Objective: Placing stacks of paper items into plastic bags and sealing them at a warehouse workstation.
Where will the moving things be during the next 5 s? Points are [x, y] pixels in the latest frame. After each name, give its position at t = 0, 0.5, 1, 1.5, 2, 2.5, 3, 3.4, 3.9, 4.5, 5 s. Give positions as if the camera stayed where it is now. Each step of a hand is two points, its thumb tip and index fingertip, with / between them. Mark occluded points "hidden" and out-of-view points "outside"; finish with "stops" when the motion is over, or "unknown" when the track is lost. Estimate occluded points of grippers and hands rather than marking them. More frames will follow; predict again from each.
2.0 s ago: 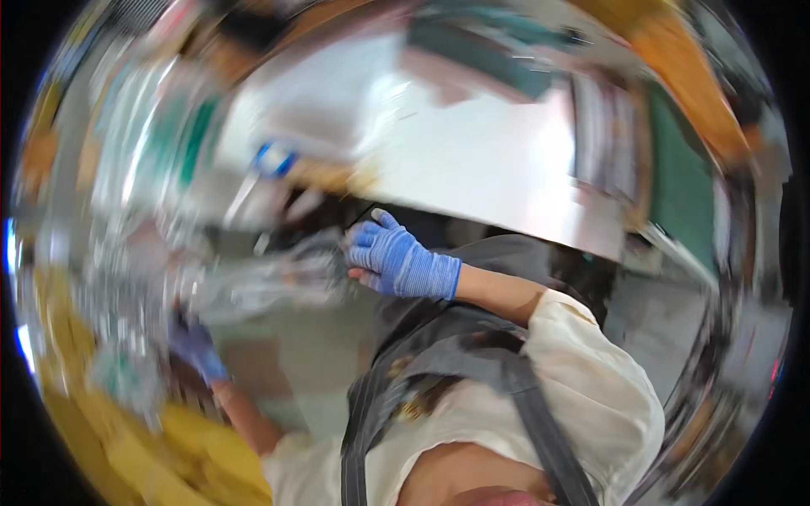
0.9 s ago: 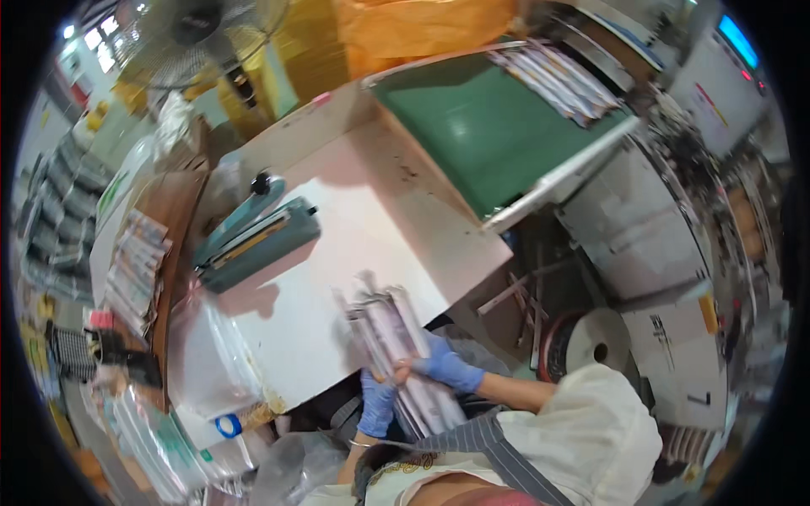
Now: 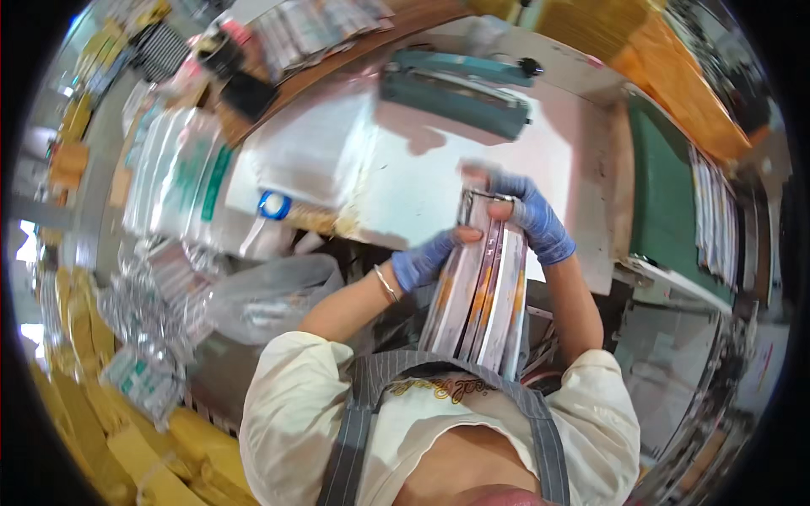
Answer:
bundle of printed paper sleeves: [481, 285] [444, 296] [429, 299] [454, 307] [459, 304] [506, 212] [506, 148] [462, 166] [485, 152] [410, 193] [418, 190]
small clear plastic bag: hidden [317, 145] [348, 164] [385, 165] [456, 268] [495, 183] [504, 125] [463, 163] [486, 152] [412, 190] [418, 188]
small clear plastic bag: hidden hidden hidden hidden hidden hidden hidden hidden hidden [304, 145] [335, 129]
teal heat sealer: [456, 91] [456, 91] [456, 91] [456, 91] [456, 91] [456, 91] [456, 91] [463, 83] [475, 83] [480, 78] [480, 78]
left hand: [482, 235]/[500, 227] [312, 153]/[308, 148] [343, 193]/[339, 190] [369, 223]/[370, 188] [418, 347]/[443, 337] [421, 122]/[425, 126] [518, 186]/[511, 137] [467, 123]/[468, 117] [440, 138]/[438, 147] [344, 157]/[344, 155] [361, 158]/[348, 140]
right hand: [498, 211]/[480, 184] [443, 220]/[435, 228] [409, 219]/[403, 227] [443, 222]/[432, 229] [480, 341]/[473, 321] [584, 190]/[599, 185] [550, 88]/[559, 88] [533, 47]/[536, 42] [537, 61]/[536, 57] [397, 177]/[403, 163] [399, 169]/[403, 170]

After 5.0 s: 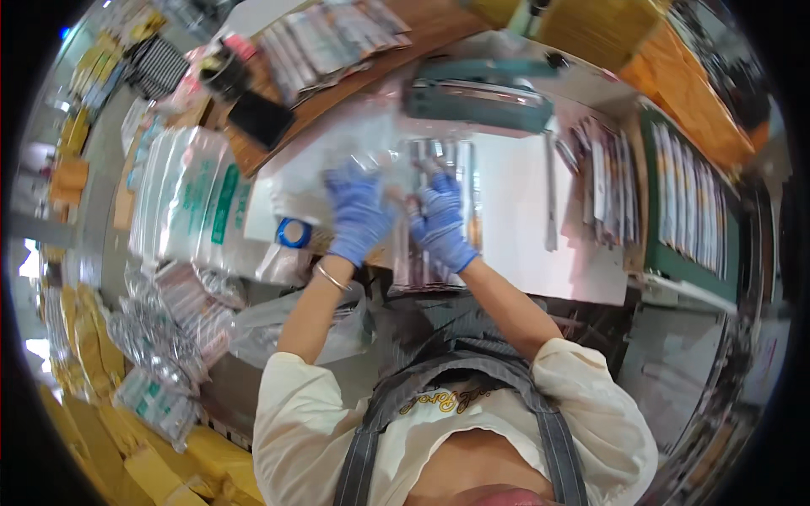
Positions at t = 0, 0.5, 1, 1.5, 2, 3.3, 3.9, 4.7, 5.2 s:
bundle of printed paper sleeves: [671, 196] [675, 200] [640, 187] [610, 193] [707, 197] [475, 358] [701, 360] [580, 191] [492, 147]
small clear plastic bag: [361, 164] [442, 162] [442, 162] [442, 162] [442, 162] [459, 274] [612, 228] [560, 196] [479, 167]
left hand: [382, 187]/[367, 169] [534, 227]/[535, 190] [587, 147]/[563, 139] [586, 178]/[571, 157] [604, 171]/[577, 134] [447, 312]/[462, 293] [555, 134]/[563, 113] [564, 167]/[555, 153] [471, 134]/[463, 129]
right hand: [421, 197]/[425, 197] [704, 192]/[716, 202] [611, 158]/[624, 156] [586, 172]/[568, 173] [588, 245]/[637, 164] [491, 286]/[485, 268] [683, 251]/[687, 244] [564, 52]/[568, 55] [551, 83]/[547, 79]

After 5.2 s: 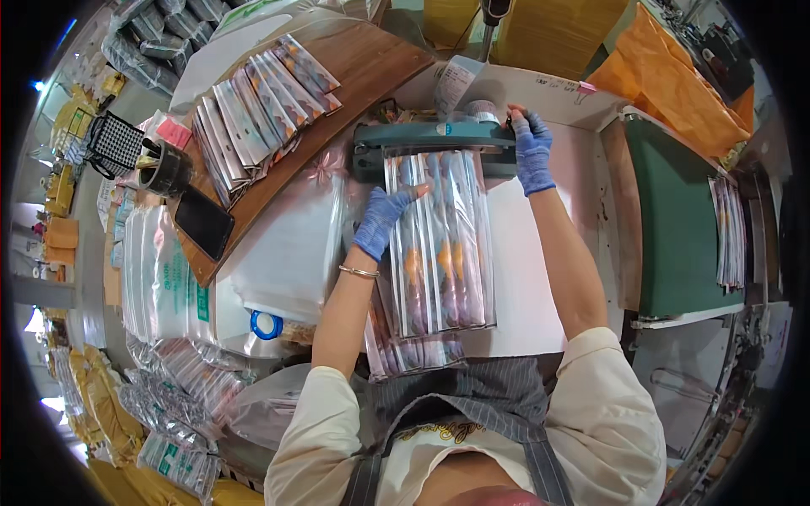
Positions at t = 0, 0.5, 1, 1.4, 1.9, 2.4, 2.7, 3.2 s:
bundle of printed paper sleeves: [405, 352] [405, 352] [321, 368] [255, 411] [254, 443] hidden hidden hidden
bundle of printed paper sleeves: [438, 243] [393, 273] [298, 368] [260, 410] [260, 442] [310, 408] hidden hidden
small clear plastic bag: [405, 354] [405, 354] [313, 366] [244, 411] [251, 446] hidden hidden hidden
small clear plastic bag: [438, 238] [394, 264] [287, 377] [245, 421] [251, 458] [302, 416] hidden hidden
large clear bag with green print: [272, 407] [272, 407] [272, 407] [272, 407] [272, 407] [313, 415] [306, 418] [306, 461]
left hand: [427, 194]/[419, 186] [388, 246]/[369, 212] [280, 412]/[265, 388] [261, 414]/[259, 398] [257, 433]/[243, 416] [263, 425]/[250, 397] [243, 404]/[232, 395] [253, 470]/[252, 467]
right hand: [514, 112]/[509, 108] [430, 248]/[461, 218] [379, 437]/[364, 370] [291, 439]/[269, 408] [299, 459]/[284, 442] [322, 417]/[301, 388] [367, 425]/[355, 417] [347, 452]/[343, 452]

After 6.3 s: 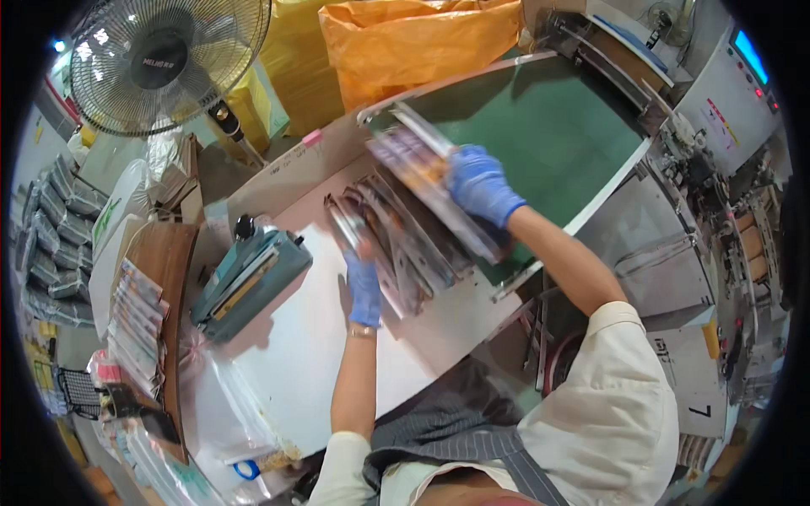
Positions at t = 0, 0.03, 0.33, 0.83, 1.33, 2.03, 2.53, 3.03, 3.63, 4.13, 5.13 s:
bundle of printed paper sleeves: [415, 221] [401, 231] [386, 266] [369, 352] [315, 394] [366, 473] [365, 471] [365, 473] [378, 477] [290, 382] [248, 424]
small clear plastic bag: hidden hidden hidden hidden hidden [215, 435] [216, 433] [242, 443] [297, 454] [288, 391] [243, 422]
left hand: [373, 250]/[349, 245] [356, 246]/[345, 244] [345, 237]/[334, 246] [372, 327]/[367, 315] [375, 419]/[342, 365] [343, 430]/[349, 408] [256, 414]/[253, 413] [288, 448]/[275, 440] [351, 465]/[335, 457] [319, 418]/[315, 394] [199, 431]/[186, 418]
right hand: [459, 161]/[468, 155] [430, 181]/[443, 169] [388, 204]/[408, 202] [380, 314]/[376, 307] [376, 432]/[352, 334] [332, 420]/[321, 420] [319, 422]/[321, 426] [311, 430]/[315, 434] [329, 447]/[318, 409] [361, 401]/[356, 386] [247, 327]/[243, 321]

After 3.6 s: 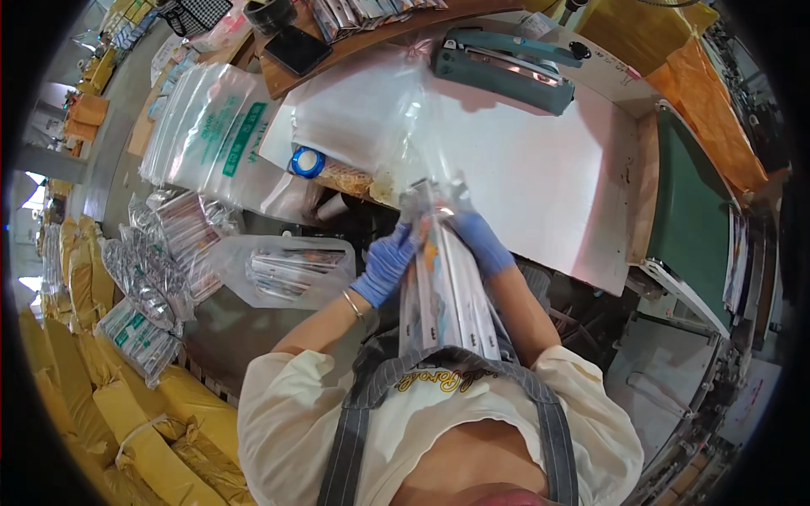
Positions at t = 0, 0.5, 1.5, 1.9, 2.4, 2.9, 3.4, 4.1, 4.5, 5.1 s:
bundle of printed paper sleeves: [443, 278] [480, 137] [507, 103] [531, 130] [549, 157] [494, 140] [478, 151] [483, 143] stops
small clear plastic bag: [428, 183] [486, 140] [522, 100] [546, 119] [553, 142] [492, 132] [477, 149] [484, 142] stops
small clear plastic bag: hidden hidden hidden hidden hidden hidden hidden [369, 115] [402, 126] [435, 132]
left hand: [415, 249]/[431, 226] [449, 188]/[476, 170] [467, 55]/[497, 37] [531, 79]/[524, 49] [555, 118]/[548, 104] [461, 152]/[449, 152] [440, 120]/[431, 125] [397, 91]/[382, 73] [396, 106]/[378, 88] [434, 142]/[428, 114]
right hand: [441, 212]/[456, 182] [504, 212]/[508, 200] [595, 81]/[606, 77] [561, 119]/[566, 88] [562, 8]/[563, 10] [585, 68]/[580, 65] [440, 138]/[448, 125] [492, 159]/[501, 162] [485, 154]/[481, 155] [510, 164]/[509, 167]

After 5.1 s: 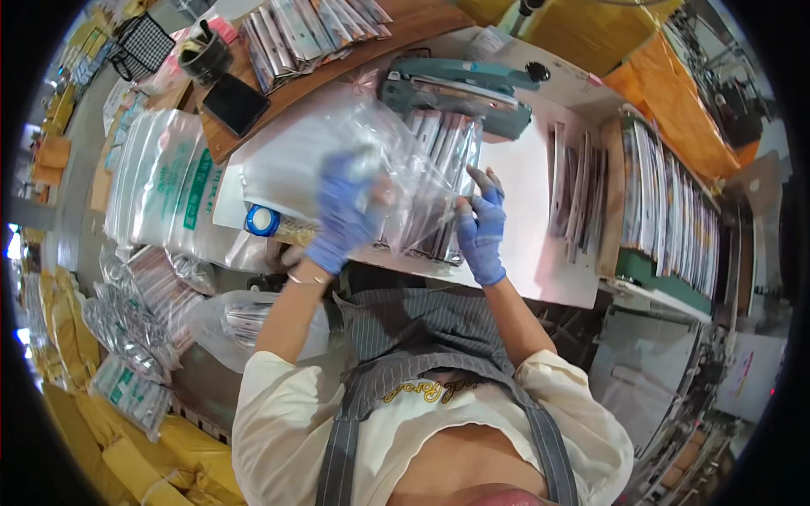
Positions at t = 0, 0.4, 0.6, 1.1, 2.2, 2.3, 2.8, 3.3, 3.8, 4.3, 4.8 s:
bundle of printed paper sleeves: [658, 209] [658, 209] [658, 209] [650, 216] [553, 177] [554, 180] [575, 225] [559, 212] [473, 315] [454, 321] [528, 226]
small clear plastic bag: [386, 177] [402, 143] [376, 146] [376, 146] [376, 146] [376, 146] [376, 146] [376, 146] [381, 173] [409, 232] [518, 218]
left hand: [386, 191]/[377, 160] [394, 165]/[389, 140] [513, 206]/[515, 186] [570, 181]/[564, 152] [574, 148]/[541, 126] [562, 166]/[548, 154] [538, 288]/[560, 205] [543, 256]/[554, 190] [394, 223]/[383, 210] [432, 282]/[459, 274] [489, 230]/[503, 195]
right hand: [465, 201]/[464, 203] [471, 197]/[480, 181] [615, 204]/[632, 191] [704, 234]/[704, 242] [582, 146]/[588, 152] [567, 161]/[558, 163] [533, 285]/[563, 227] [551, 250]/[593, 183] [462, 243]/[445, 239] [463, 265]/[452, 262] [571, 284]/[572, 275]

